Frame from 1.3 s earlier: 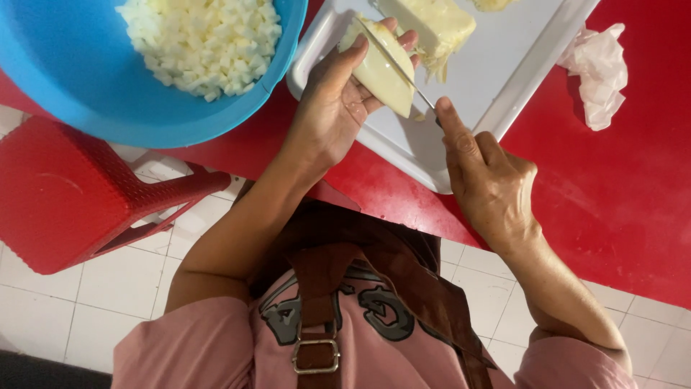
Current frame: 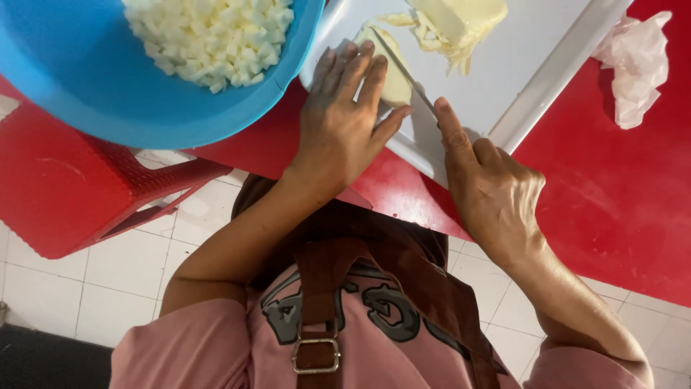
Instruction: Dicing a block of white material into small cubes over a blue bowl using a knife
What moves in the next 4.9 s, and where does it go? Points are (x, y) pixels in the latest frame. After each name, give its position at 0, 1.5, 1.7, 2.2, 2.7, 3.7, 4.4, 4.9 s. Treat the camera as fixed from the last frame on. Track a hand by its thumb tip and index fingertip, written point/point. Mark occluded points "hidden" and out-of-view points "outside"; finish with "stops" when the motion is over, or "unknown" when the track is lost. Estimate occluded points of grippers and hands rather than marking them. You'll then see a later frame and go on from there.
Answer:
black-handled kitchen knife: (425, 98) (463, 153) (445, 124) (416, 109) (422, 129) (410, 121) (411, 126) (441, 163)
left hand: (410, 106)/(383, 59) (410, 109)/(389, 83) (410, 110)/(384, 86) (407, 110)/(382, 84) (407, 110)/(380, 86) (395, 112)/(382, 91) (397, 114)/(381, 96) (402, 120)/(385, 96)
right hand: (467, 133)/(444, 106) (489, 195)/(488, 159) (468, 172)/(469, 134) (446, 148)/(435, 117) (443, 171)/(439, 134) (433, 167)/(429, 128) (434, 169)/(426, 132) (468, 213)/(464, 170)

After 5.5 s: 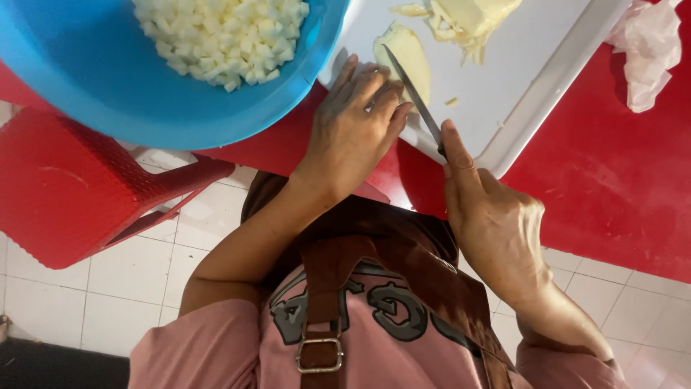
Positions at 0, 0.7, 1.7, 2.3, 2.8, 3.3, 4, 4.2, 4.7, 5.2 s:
black-handled kitchen knife: (429, 120) (431, 122) (453, 134) (464, 143) (471, 145) (477, 148) (483, 147) (488, 153) (496, 161) (520, 162)
flat slice of white cheese: (405, 65) (408, 62) (420, 81) (421, 84) (428, 82) (431, 83) (437, 77) (437, 78) (437, 76) (494, 66)
left hand: (411, 105)/(400, 92) (402, 101)/(395, 101) (404, 111)/(433, 70) (402, 106)/(430, 70) (399, 81)/(401, 90) (391, 82)/(399, 96) (398, 83)/(404, 104) (393, 82)/(400, 102) (396, 81)/(405, 98) (466, 104)/(497, 66)
right hand: (452, 166)/(450, 129) (450, 167)/(448, 124) (479, 176)/(476, 135) (494, 189)/(488, 144) (504, 179)/(494, 151) (506, 184)/(502, 148) (510, 181)/(501, 141) (517, 188)/(509, 148) (528, 194)/(519, 159) (562, 208)/(556, 168)

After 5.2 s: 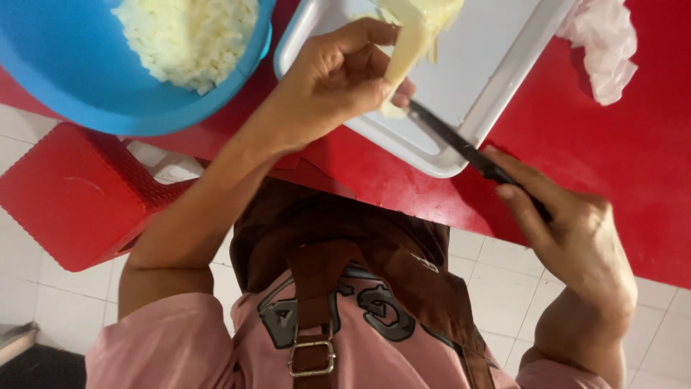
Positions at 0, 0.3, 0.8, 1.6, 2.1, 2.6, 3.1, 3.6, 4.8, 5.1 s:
black-handled kitchen knife: (466, 150) (501, 95) (410, 62) (295, 40) (256, 38) (238, 29) (278, 2) (243, 20) (227, 22) (222, 23)
flat slice of white cheese: (407, 52) (355, 20) outside outside outside outside outside (109, 11) outside outside
left hand: (389, 89)/(409, 52) (344, 18)/(365, 2) outside outside outside outside outside outside outside outside
right hand: (508, 194)/(500, 154) (531, 143)/(534, 95) (443, 115)/(452, 67) (349, 84)/(318, 41) (307, 87)/(278, 29) (287, 81)/(263, 22) (334, 47)/(303, 2) (316, 49)/(270, 20) (297, 61)/(250, 19) (288, 61)/(238, 17)

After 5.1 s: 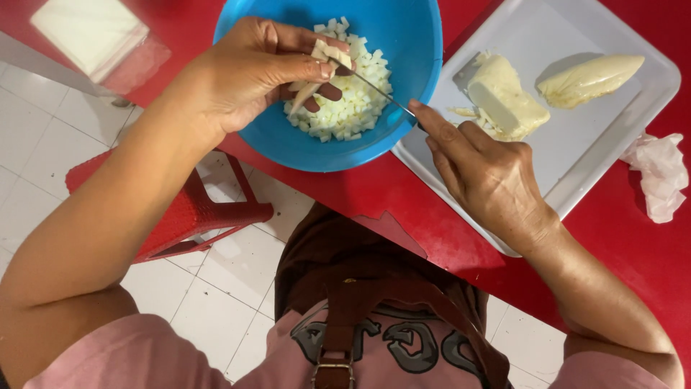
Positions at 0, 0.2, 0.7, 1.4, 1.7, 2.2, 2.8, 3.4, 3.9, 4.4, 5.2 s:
flat slice of white cheese: (316, 71) (313, 76) (315, 68) (316, 65) (318, 58) (319, 62) (320, 58) (316, 65) (317, 63) (296, 70) (312, 63)
left hand: (330, 71)/(346, 51) (328, 71)/(343, 62) (330, 72)/(349, 49) (331, 69)/(343, 57) (323, 61)/(342, 37) (326, 67)/(346, 32) (327, 58)/(346, 26) (312, 58)/(334, 39) (323, 63)/(342, 37) (318, 49)/(333, 38) (310, 65)/(338, 51)

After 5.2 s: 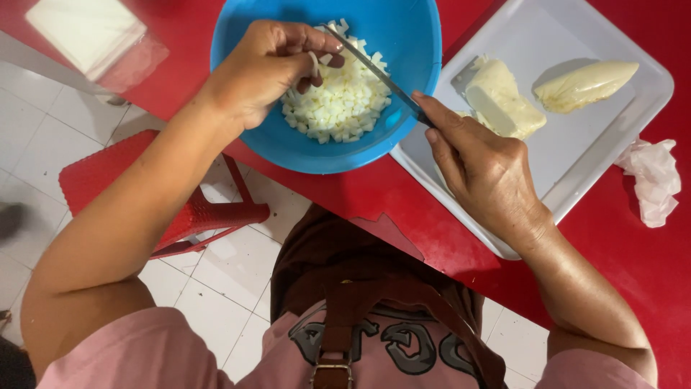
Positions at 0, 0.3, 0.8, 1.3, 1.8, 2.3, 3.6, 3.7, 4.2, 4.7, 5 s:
black-handled kitchen knife: (406, 99) (406, 98) (397, 105) (405, 101) (354, 56) (348, 43) (384, 98) (384, 94) (383, 95) (379, 84) (358, 67)
flat slice of white cheese: (312, 64) (302, 72) (301, 82) (297, 73) (326, 91) (344, 65) (311, 29) (310, 28) (309, 26) (316, 75) (345, 93)
left hand: (310, 66)/(339, 52) (319, 56)/(333, 40) (309, 52)/(332, 36) (310, 50)/(314, 21) (336, 65)/(339, 36) (338, 65)/(353, 60) (302, 41)/(317, 17) (301, 40)/(319, 21) (306, 38)/(320, 17) (311, 67)/(302, 31) (336, 81)/(332, 31)
right hand: (432, 136)/(425, 98) (433, 135)/(425, 98) (431, 139)/(415, 105) (432, 138)/(425, 98) (347, 95)/(357, 84) (358, 67)/(371, 64) (413, 128)/(402, 97) (414, 127)/(403, 93) (412, 129)/(401, 96) (379, 135)/(394, 95) (359, 109)/(369, 94)

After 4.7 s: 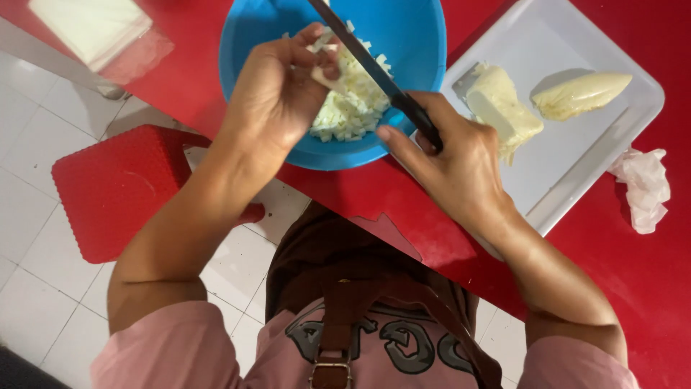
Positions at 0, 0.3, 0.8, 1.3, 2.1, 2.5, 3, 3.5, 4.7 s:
black-handled kitchen knife: (387, 84) (368, 67) (390, 52) (396, 96) (391, 96) (383, 99) (383, 99) (383, 103) (388, 100)
flat slice of white cheese: (324, 73) (352, 92) (347, 50) (325, 37) (318, 30) (318, 29) (313, 26) (313, 30) (321, 30)
left hand: (319, 66)/(312, 30) (344, 80)/(341, 32) (330, 52)/(347, 43) (305, 35)/(316, 29) (303, 38)/(315, 16) (308, 40)/(317, 13) (306, 39)/(316, 9) (308, 41)/(317, 12) (316, 44)/(326, 10)
right hand: (385, 134)/(401, 95) (366, 107)/(377, 93) (406, 87)/(410, 53) (417, 129)/(415, 97) (412, 130)/(408, 97) (405, 134)/(401, 100) (406, 136)/(401, 100) (407, 140)/(403, 103) (415, 139)/(403, 104)

